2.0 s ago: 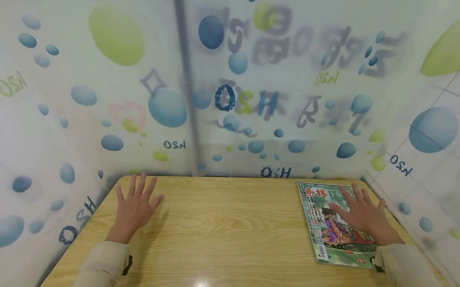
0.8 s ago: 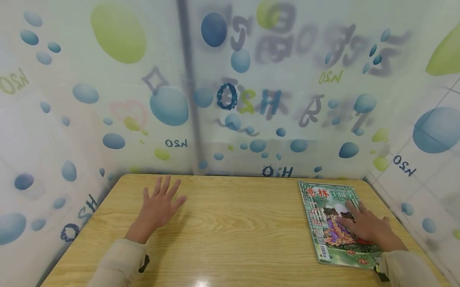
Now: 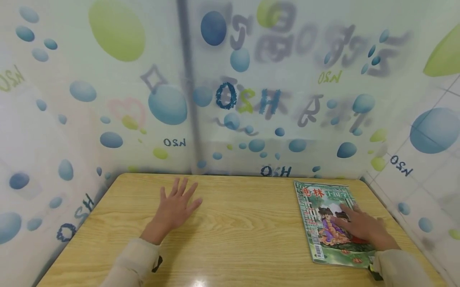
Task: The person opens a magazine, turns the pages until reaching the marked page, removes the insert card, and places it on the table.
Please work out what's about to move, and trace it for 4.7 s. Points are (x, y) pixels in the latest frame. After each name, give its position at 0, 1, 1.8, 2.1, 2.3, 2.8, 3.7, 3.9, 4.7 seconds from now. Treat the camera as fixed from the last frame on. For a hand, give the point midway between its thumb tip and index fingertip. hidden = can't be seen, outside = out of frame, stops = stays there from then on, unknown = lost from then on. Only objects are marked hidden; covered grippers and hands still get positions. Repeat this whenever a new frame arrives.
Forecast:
green illustrated magazine: (333, 222) (316, 223) (299, 224) (293, 224) (289, 224) (279, 225) (266, 225) (264, 225) (252, 224)
left hand: (194, 192) (222, 198) (238, 207) (246, 211) (252, 213) (257, 219) (244, 224) (241, 224) (227, 223)
right hand: (334, 211) (314, 213) (298, 215) (292, 214) (288, 214) (279, 215) (267, 215) (266, 215) (264, 220)

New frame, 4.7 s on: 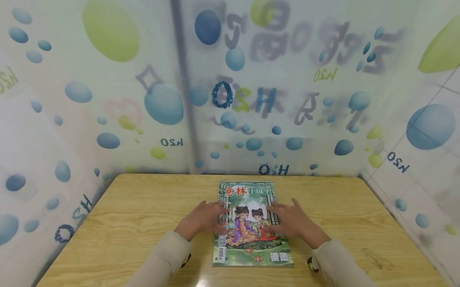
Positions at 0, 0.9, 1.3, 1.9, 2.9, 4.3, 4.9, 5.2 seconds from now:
left hand: (224, 222) (225, 225) (246, 243) (249, 254) (250, 254) (247, 234) (227, 228) (224, 233)
right hand: (262, 218) (269, 239) (268, 240) (268, 240) (267, 237) (273, 232) (270, 244) (270, 244)

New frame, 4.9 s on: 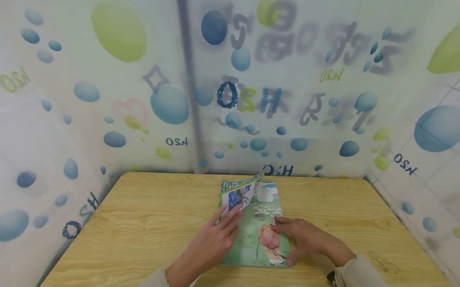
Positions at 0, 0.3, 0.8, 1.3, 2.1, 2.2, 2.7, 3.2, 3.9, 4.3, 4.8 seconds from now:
green illustrated magazine: (251, 222) (249, 221) (241, 218) (233, 218) (228, 220) stops
left hand: (231, 228) (228, 232) (221, 227) (220, 233) (219, 232) (219, 232) (223, 232) (229, 241) (229, 245) (227, 242) (227, 234)

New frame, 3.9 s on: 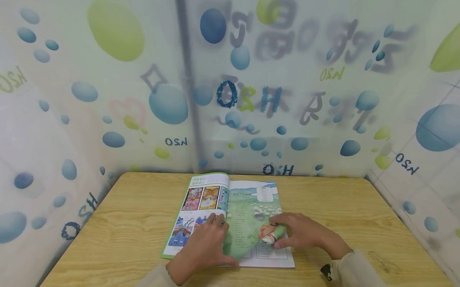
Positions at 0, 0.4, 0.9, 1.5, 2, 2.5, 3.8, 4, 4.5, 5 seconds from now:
left hand: (229, 246) (226, 242) (227, 235) (232, 231) (233, 238) (229, 242) (223, 242) (223, 238) (221, 237) (221, 236)
right hand: (268, 232) (273, 224) (282, 212) (280, 229) (273, 247) (274, 247) unknown

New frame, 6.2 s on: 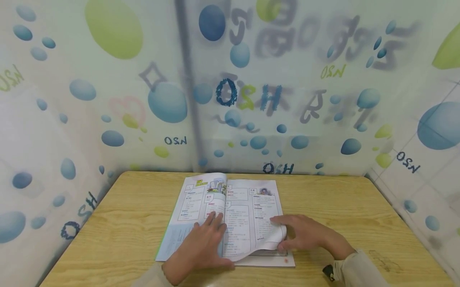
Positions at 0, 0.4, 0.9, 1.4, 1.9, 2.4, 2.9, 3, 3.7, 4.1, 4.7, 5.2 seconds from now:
left hand: (226, 246) (225, 242) (228, 234) (236, 239) (232, 242) (226, 241) (223, 242) (223, 242) (224, 242) (222, 243) (225, 243) (227, 249)
right hand: (271, 234) (277, 229) (286, 224) (276, 237) (274, 244) stops

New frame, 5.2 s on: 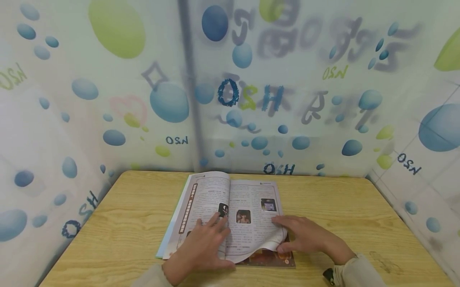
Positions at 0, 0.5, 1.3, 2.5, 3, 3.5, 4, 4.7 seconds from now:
left hand: (228, 249) (227, 246) (236, 240) (227, 245) (224, 247) (221, 246) (218, 243) (219, 239)
right hand: (270, 234) (271, 232) (280, 210) (275, 244) stops

